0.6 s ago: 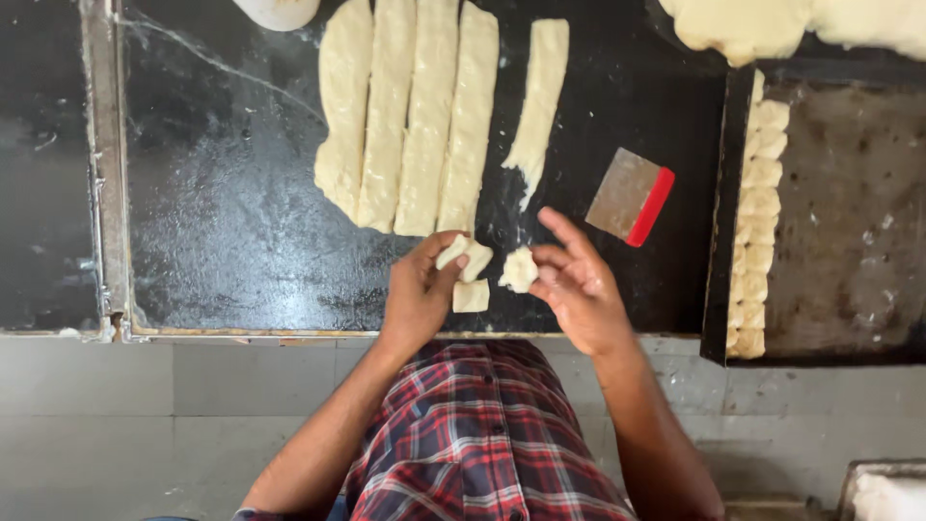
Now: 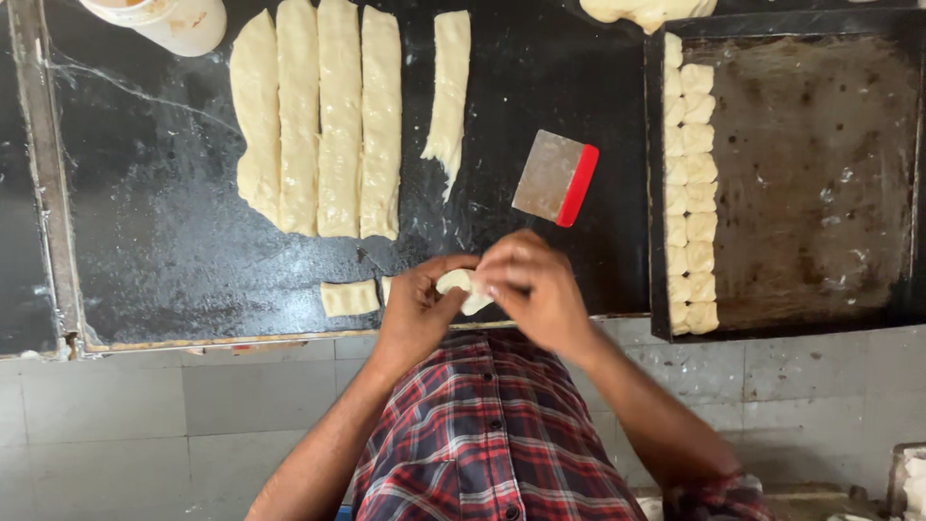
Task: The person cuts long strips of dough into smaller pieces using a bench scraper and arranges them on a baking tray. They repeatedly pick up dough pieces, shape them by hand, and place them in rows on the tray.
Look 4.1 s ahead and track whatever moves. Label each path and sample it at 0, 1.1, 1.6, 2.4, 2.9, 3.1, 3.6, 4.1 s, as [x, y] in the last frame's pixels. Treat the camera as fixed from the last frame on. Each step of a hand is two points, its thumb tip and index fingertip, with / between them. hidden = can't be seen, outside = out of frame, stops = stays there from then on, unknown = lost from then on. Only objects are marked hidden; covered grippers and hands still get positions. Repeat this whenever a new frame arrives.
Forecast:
small dough piece: [463, 288] [469, 286] [543, 268] [689, 44] [665, 40] stops
small dough piece: [388, 289] [388, 289] [388, 289] [396, 300] [401, 306] [380, 292] [337, 264] [394, 258]
left hand: [468, 289]/[474, 256] [459, 289]/[473, 272] [524, 262]/[534, 232] [406, 280]/[406, 254] [382, 314]/[365, 289] [387, 292]/[393, 276] [347, 267]/[352, 252] [396, 269]/[413, 239]
right hand: [485, 289]/[477, 276] [467, 315]/[465, 292] [543, 279]/[534, 243] [643, 85]/[659, 82] [406, 310]/[411, 289] [438, 235]/[431, 230] [427, 167]/[428, 165] [411, 270]/[404, 254]

